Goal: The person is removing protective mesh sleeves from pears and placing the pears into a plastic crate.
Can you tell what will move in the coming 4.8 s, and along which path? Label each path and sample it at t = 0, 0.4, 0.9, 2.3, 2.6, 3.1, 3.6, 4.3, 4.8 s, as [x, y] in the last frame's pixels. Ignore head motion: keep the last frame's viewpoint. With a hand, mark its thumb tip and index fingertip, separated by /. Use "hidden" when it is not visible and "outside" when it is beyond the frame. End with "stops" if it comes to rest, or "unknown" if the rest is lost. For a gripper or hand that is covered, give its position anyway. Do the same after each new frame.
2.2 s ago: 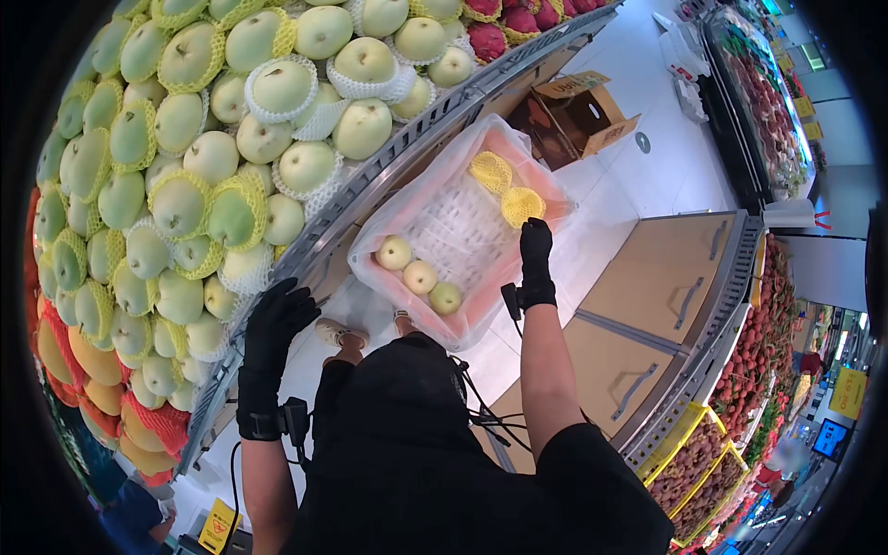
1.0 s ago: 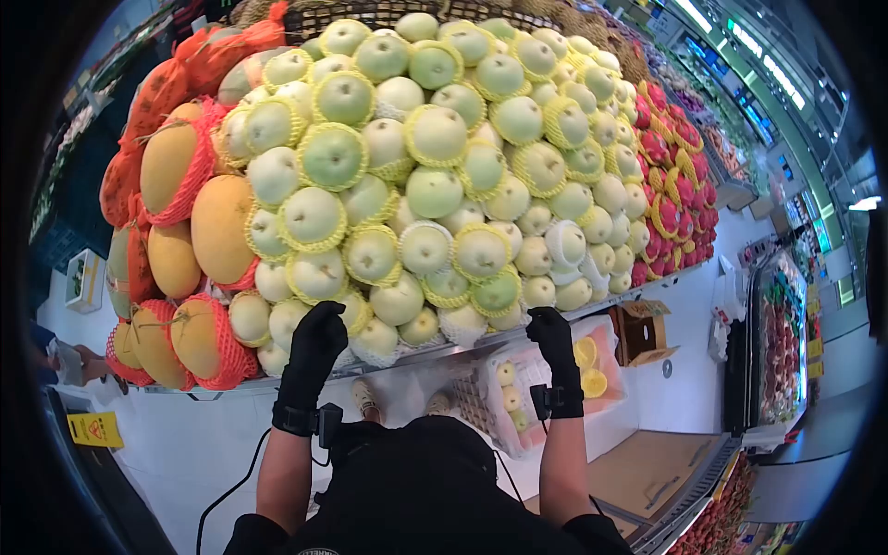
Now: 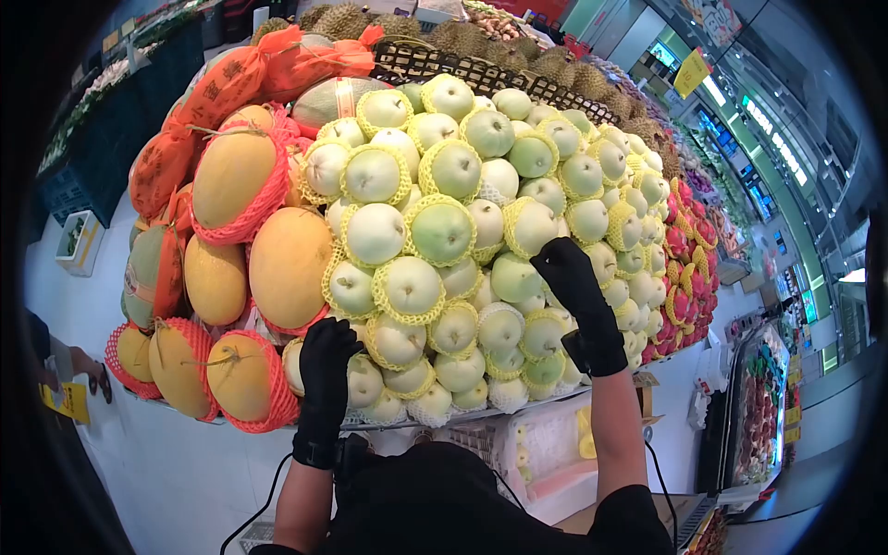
pale green pear: [561, 139] [561, 139] [559, 136] [564, 191] [483, 309] [419, 359] [409, 355] [382, 363] [399, 357]
yellow mesh sleeve: [563, 135] [563, 135] [553, 133] [552, 190] [469, 307] [419, 348] [398, 344] [372, 354] [384, 347]
left hand: [328, 334]/[332, 323] [323, 328]/[329, 315] [334, 342]/[335, 330] [353, 329]/[356, 309] [411, 341]/[420, 312] [400, 379]/[400, 344] [386, 378]/[380, 346] [364, 378]/[364, 352] [382, 387]/[376, 356]
right hand: [536, 263]/[543, 251] [584, 206]/[590, 182] [561, 156]/[564, 120] [564, 217]/[562, 157] [479, 347]/[476, 274] [426, 396]/[448, 331] [408, 384]/[433, 345] [368, 397]/[392, 347] [379, 396]/[411, 342]

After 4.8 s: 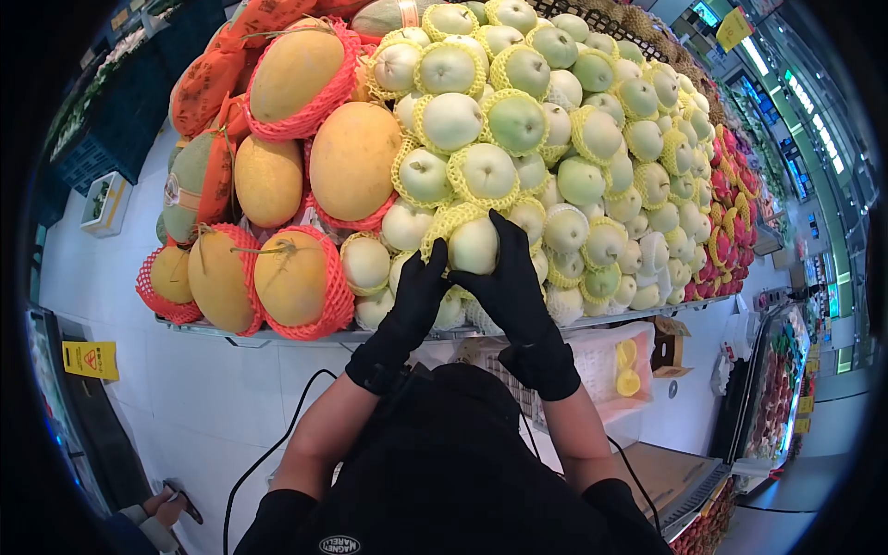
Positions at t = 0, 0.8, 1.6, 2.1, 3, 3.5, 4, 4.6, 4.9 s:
pale green pear: [472, 244] [533, 243] [452, 239] [459, 244] [610, 347] [611, 386] [590, 379] [583, 368] [580, 362]
yellow mesh sleeve: [455, 234] [441, 235] [446, 232] [440, 228] [551, 287] [595, 318] [603, 330] [586, 342] [586, 340]
left hand: [454, 274]/[450, 239] [427, 242]/[439, 237] [421, 245]/[451, 226] [443, 257]/[443, 237] [538, 301]/[541, 278] [590, 319]/[589, 312] [596, 323]/[596, 323] [576, 339]/[572, 337] [576, 340]/[572, 337]
right hand: [457, 276]/[495, 216] [540, 262]/[526, 229] [468, 279]/[495, 212] [465, 280]/[492, 216] [608, 366]/[627, 327] [611, 393]/[624, 377] [589, 382]/[601, 377] [576, 348]/[585, 348] [575, 348]/[586, 346]

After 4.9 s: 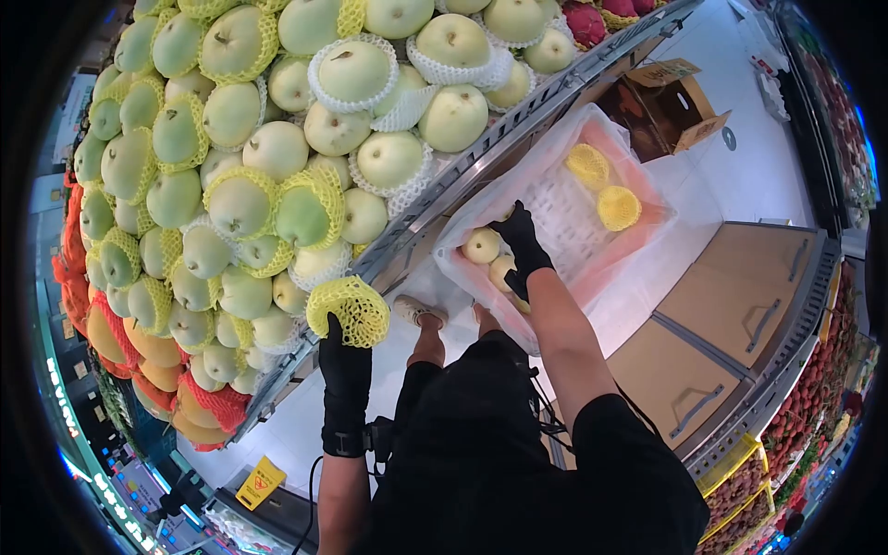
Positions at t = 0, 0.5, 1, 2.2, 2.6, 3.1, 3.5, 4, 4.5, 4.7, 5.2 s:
yellow mesh sleeve: [348, 311] [428, 279] [505, 281] [597, 170] stops
left hand: [337, 319]/[349, 304] [417, 283]/[428, 276] [477, 295]/[484, 283] [392, 305]/[399, 282] [377, 302]/[391, 287] [260, 329]/[285, 312] [202, 359]/[213, 346] [170, 376]/[173, 364] [162, 382]/[161, 373] [160, 381]/[161, 371] [160, 359]/[159, 354]
right hand: [488, 223]/[513, 203] [520, 219]/[520, 217] [514, 260]/[511, 248] [593, 189]/[604, 184] [579, 198]/[577, 208] [523, 209]/[524, 212] [376, 223]/[399, 240] [234, 286]/[236, 280] [147, 286]/[158, 273] [127, 268]/[132, 252] [123, 113]/[108, 96]

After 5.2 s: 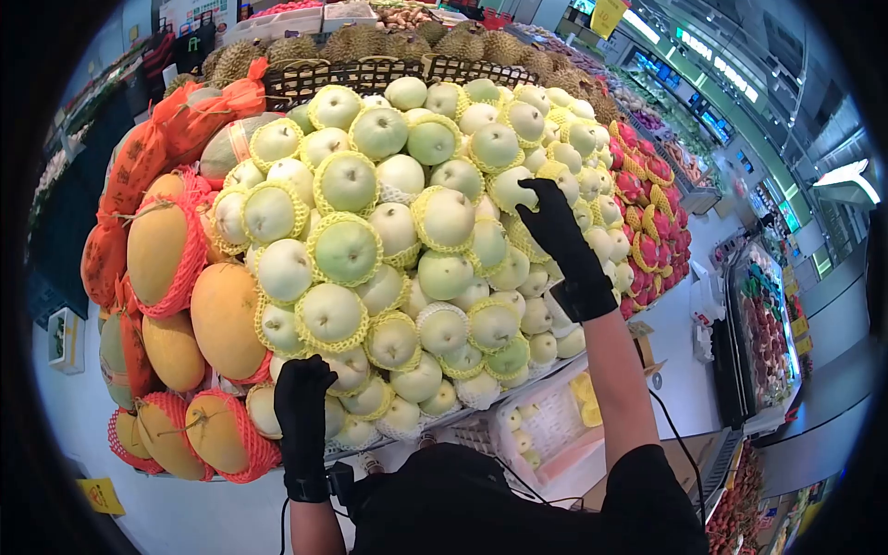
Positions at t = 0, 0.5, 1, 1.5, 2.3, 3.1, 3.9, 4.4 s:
pale green pear: [524, 121] [524, 121] [517, 120] [542, 113] [412, 352] [426, 369] [458, 360] [447, 361]
yellow mesh sleeve: [520, 123] [520, 123] [511, 122] [530, 111] [395, 347] [419, 371] [438, 355] [436, 358]
left hand: [310, 375]/[312, 369] [328, 368]/[339, 367] [321, 374]/[335, 369] [322, 372]/[333, 368] [333, 385]/[349, 356] [392, 371]/[417, 358] [436, 377]/[428, 348] [411, 364]/[425, 350]
right hand: [519, 208]/[524, 184] [529, 148]/[523, 101] [518, 140]/[507, 105] [544, 139]/[542, 98] [415, 384]/[391, 327] [449, 399]/[458, 346] [447, 391]/[472, 333] [451, 392]/[472, 339]

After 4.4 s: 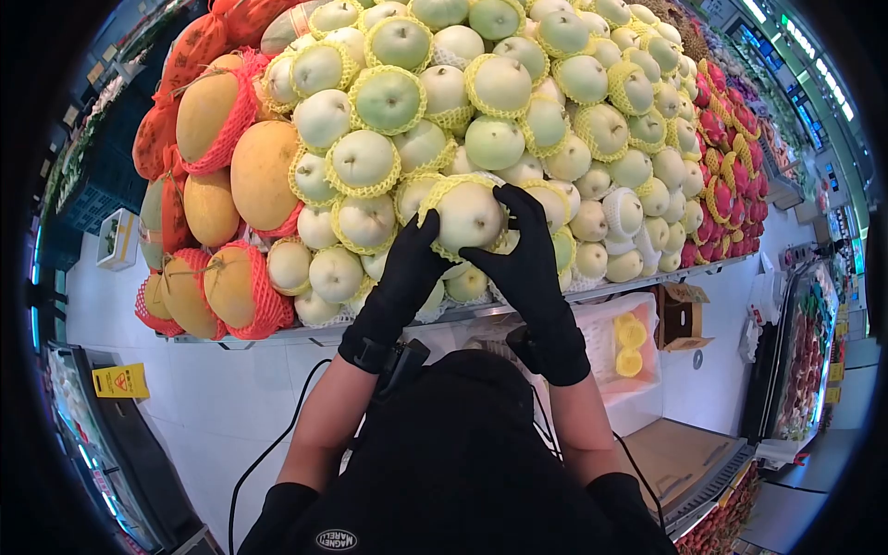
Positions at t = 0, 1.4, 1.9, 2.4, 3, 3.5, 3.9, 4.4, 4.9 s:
pale green pear: [469, 216] [450, 219] [458, 217] [489, 224] [500, 228] [472, 248] [481, 280] [560, 318] [618, 357]
yellow mesh sleeve: [458, 212] [443, 209] [440, 208] [433, 213] [413, 209] [393, 231] [396, 241] [454, 267] [539, 301]
left hand: [428, 211]/[451, 206] [442, 233]/[432, 199] [442, 224]/[435, 193] [421, 232]/[426, 205] [395, 218]/[409, 200] [370, 238]/[384, 220] [369, 244]/[389, 227] [440, 281]/[447, 253] [531, 309]/[533, 289]
right hand: [466, 253]/[500, 194] [447, 258]/[475, 190] [454, 257]/[490, 193] [484, 240]/[508, 198] [537, 231]/[508, 208] [498, 254]/[484, 222] [490, 293]/[499, 253] [555, 332]/[573, 293] [605, 371]/[624, 344]

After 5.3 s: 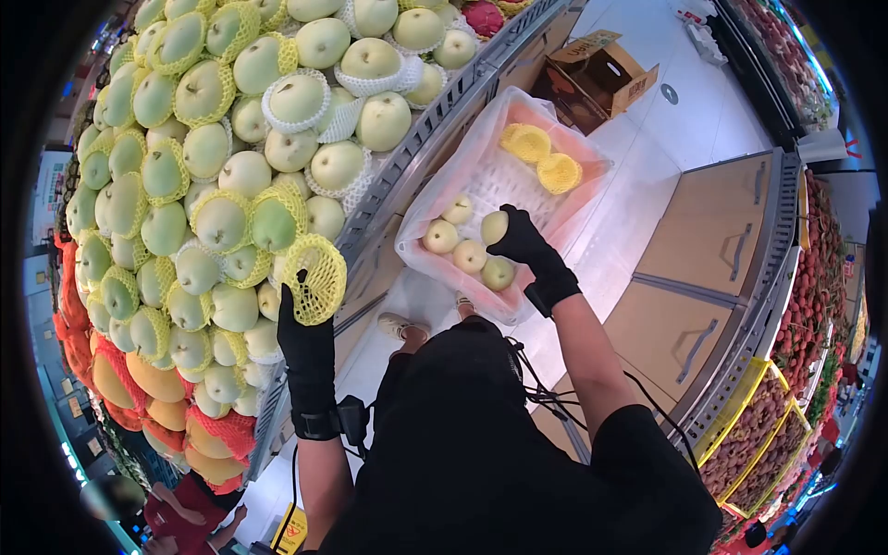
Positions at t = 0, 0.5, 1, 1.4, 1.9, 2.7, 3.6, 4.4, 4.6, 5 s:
pale green pear: [495, 228] [485, 219] stops
yellow mesh sleeve: [314, 279] [314, 296] [310, 303] [321, 286] [389, 251] [565, 169] [577, 167] stops
left hand: [317, 298]/[302, 272] [325, 313]/[307, 292] [321, 319]/[301, 299] [315, 299]/[313, 280] [364, 255]/[383, 245] [342, 288]/[357, 272] [331, 305]/[340, 289] [231, 377]/[241, 383] [218, 387]/[225, 383] [201, 405]/[209, 410]
right hand: [490, 248]/[500, 215] [479, 241]/[488, 203] [469, 239]/[487, 206] [491, 240]/[502, 210] [460, 214]/[456, 217] [575, 173]/[576, 178] [571, 187]/[573, 199] [457, 224]/[458, 230] [403, 233]/[416, 249] [305, 279]/[301, 276]

